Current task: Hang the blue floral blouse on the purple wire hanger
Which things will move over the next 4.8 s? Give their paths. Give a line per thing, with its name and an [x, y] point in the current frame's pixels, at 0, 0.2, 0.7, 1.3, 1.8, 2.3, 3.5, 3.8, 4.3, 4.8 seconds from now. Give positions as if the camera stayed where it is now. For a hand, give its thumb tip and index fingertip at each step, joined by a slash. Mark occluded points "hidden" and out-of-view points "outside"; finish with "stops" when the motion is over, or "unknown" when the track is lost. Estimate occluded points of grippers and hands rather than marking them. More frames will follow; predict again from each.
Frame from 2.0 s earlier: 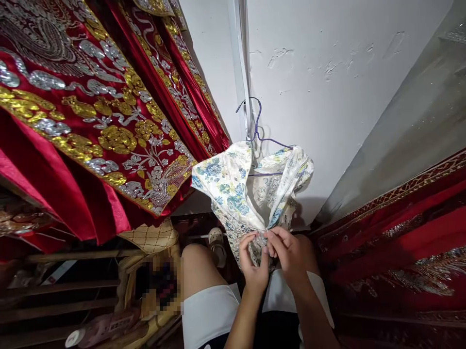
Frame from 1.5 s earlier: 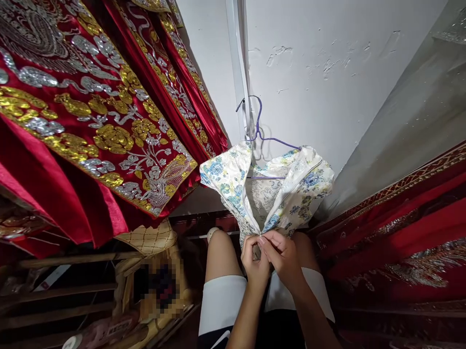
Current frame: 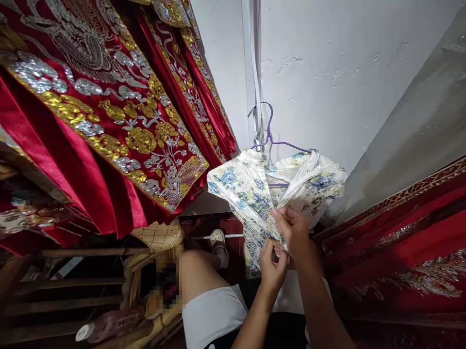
blue floral blouse: [266, 202] [264, 201] [268, 200] [278, 196] [268, 201] [265, 194] [271, 233] [276, 243] [274, 233] [258, 216]
left hand: [280, 248]/[283, 252] [279, 247]/[282, 251] [286, 248]/[285, 250] [270, 205]/[273, 198] [263, 172]/[261, 175] [193, 177]/[192, 179] [294, 258]/[298, 233] [252, 214]/[253, 200] [255, 260]/[239, 258] [215, 209]/[210, 210]
right hand: [273, 210]/[277, 223] [270, 198]/[274, 212] [272, 166]/[274, 178] [276, 167]/[276, 178] [265, 177]/[268, 183] [278, 208]/[283, 219] [296, 215]/[285, 236] [299, 207]/[271, 213] [278, 206]/[280, 206] [279, 178]/[273, 178]

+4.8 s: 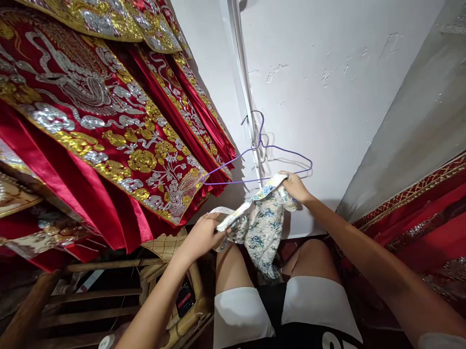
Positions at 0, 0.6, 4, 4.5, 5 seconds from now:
blue floral blouse: [261, 221] [261, 213] hidden [261, 226] [252, 213]
left hand: [218, 217]/[213, 218] [216, 170]/[215, 169] unknown
right hand: [280, 181]/[275, 182] [302, 195]/[311, 196] [288, 299]/[270, 286] [294, 256]/[283, 257] [268, 246]/[272, 240]

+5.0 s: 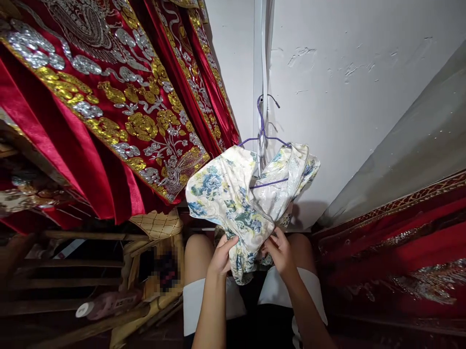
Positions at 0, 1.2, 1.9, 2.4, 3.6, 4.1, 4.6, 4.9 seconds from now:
blue floral blouse: [248, 204] [253, 208] [257, 199] [258, 197] [261, 197] stops
right hand: [260, 237]/[263, 232] [274, 240]/[276, 248] [263, 242]/[265, 253] [264, 244]/[264, 248] [261, 238]/[262, 245] [255, 239]/[258, 246] [258, 237]/[261, 244] [262, 237]/[264, 243]

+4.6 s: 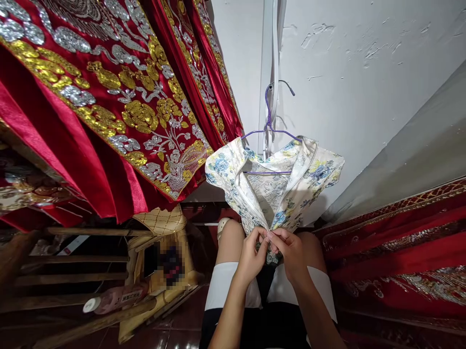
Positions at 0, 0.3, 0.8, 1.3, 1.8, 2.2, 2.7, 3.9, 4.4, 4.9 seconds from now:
blue floral blouse: [271, 192] [269, 194] [270, 194] [269, 195] [268, 195] [265, 194] [264, 194] [267, 192] [274, 197] [261, 187]
left hand: [269, 236]/[269, 238] [273, 239]/[273, 243] [268, 239]/[268, 243] [270, 241]/[270, 244] [270, 242]/[271, 245] [268, 241]/[270, 245] [271, 241]/[271, 244] [275, 238]/[274, 241] [260, 177]/[261, 164] [179, 158]/[183, 165]
right hand: [266, 234]/[268, 240] [270, 233]/[272, 239] [268, 223]/[271, 232] [272, 220]/[275, 223] [267, 216]/[272, 222] [266, 217]/[273, 219] [276, 216]/[277, 221] [283, 148]/[278, 157] [279, 170]/[280, 179] [271, 198]/[279, 206]

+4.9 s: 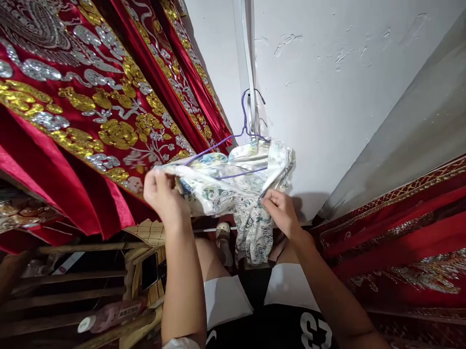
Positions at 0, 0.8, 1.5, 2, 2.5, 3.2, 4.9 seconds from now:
blue floral blouse: [248, 192] [273, 241] [261, 273] [262, 215] [262, 208] [260, 210] [251, 202]
purple wire hanger: [244, 141] [244, 141] [244, 141] [244, 141] [244, 141] [268, 143] [252, 135]
left hand: [163, 170]/[169, 177] [290, 253]/[293, 261] [239, 232]/[262, 236] [225, 225]/[221, 228] [214, 210]/[214, 202] [228, 160]/[237, 156] unknown
right hand: [259, 202]/[267, 210] [278, 232]/[278, 243] [280, 290]/[266, 279] [290, 173]/[278, 153] [290, 170]/[292, 176] [297, 184]/[300, 187] [296, 166]/[283, 169]

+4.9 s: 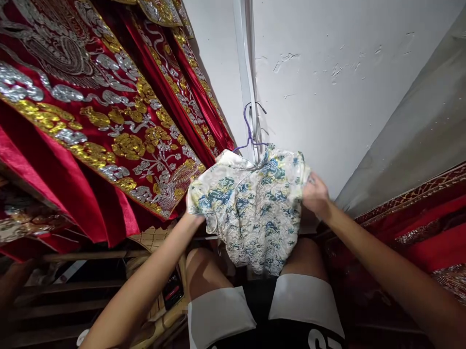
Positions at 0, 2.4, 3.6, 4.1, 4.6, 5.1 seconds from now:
blue floral blouse: [253, 208] [242, 209] [249, 208] [247, 210] [247, 207] [251, 203]
right hand: [297, 173]/[285, 176] [290, 182]/[294, 145] [268, 238]/[271, 241] [268, 236]/[269, 242] [278, 238]/[278, 246] [271, 241]/[270, 247]

